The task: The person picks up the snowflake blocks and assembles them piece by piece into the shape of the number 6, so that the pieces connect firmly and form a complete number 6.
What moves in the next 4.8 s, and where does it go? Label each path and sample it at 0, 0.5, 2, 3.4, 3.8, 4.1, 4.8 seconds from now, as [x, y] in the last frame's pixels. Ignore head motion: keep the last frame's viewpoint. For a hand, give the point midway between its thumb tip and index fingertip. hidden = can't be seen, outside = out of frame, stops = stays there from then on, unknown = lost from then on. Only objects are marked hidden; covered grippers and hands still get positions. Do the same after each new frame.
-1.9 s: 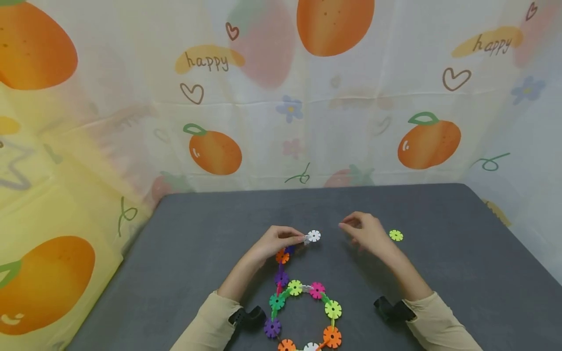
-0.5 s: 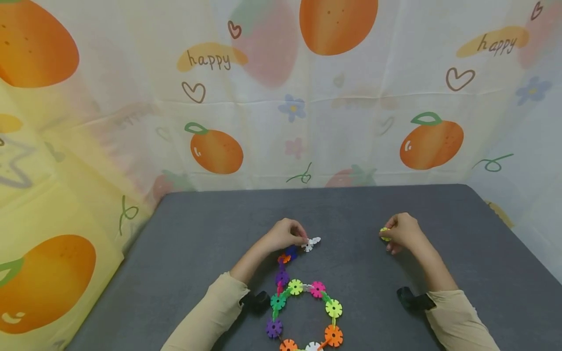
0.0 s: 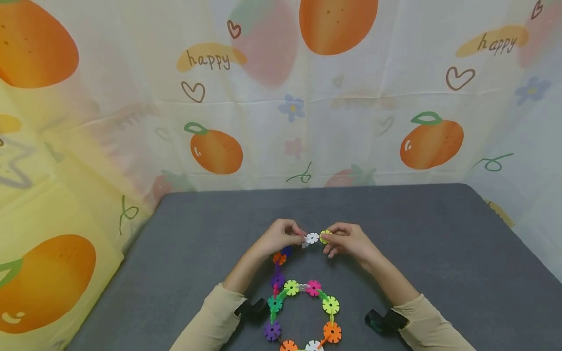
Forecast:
left hand: [298, 239] [301, 229] [302, 230] [298, 236] [295, 237] [285, 243] [281, 251]

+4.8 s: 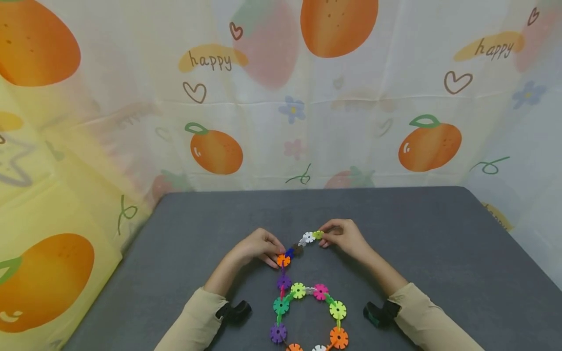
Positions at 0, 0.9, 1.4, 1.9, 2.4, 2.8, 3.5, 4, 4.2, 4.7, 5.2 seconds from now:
yellow-green snowflake block: [319, 235] [322, 221] [324, 229] [328, 229] [327, 227] stops
multicolored snowflake block assembly: [299, 291] [308, 266] [302, 267] stops
left hand: [280, 252] [285, 240] [281, 238] [283, 235] [271, 220] [254, 191] unknown
right hand: [315, 234] [320, 221] [321, 230] [325, 231] [337, 207] [355, 187] [354, 173] unknown

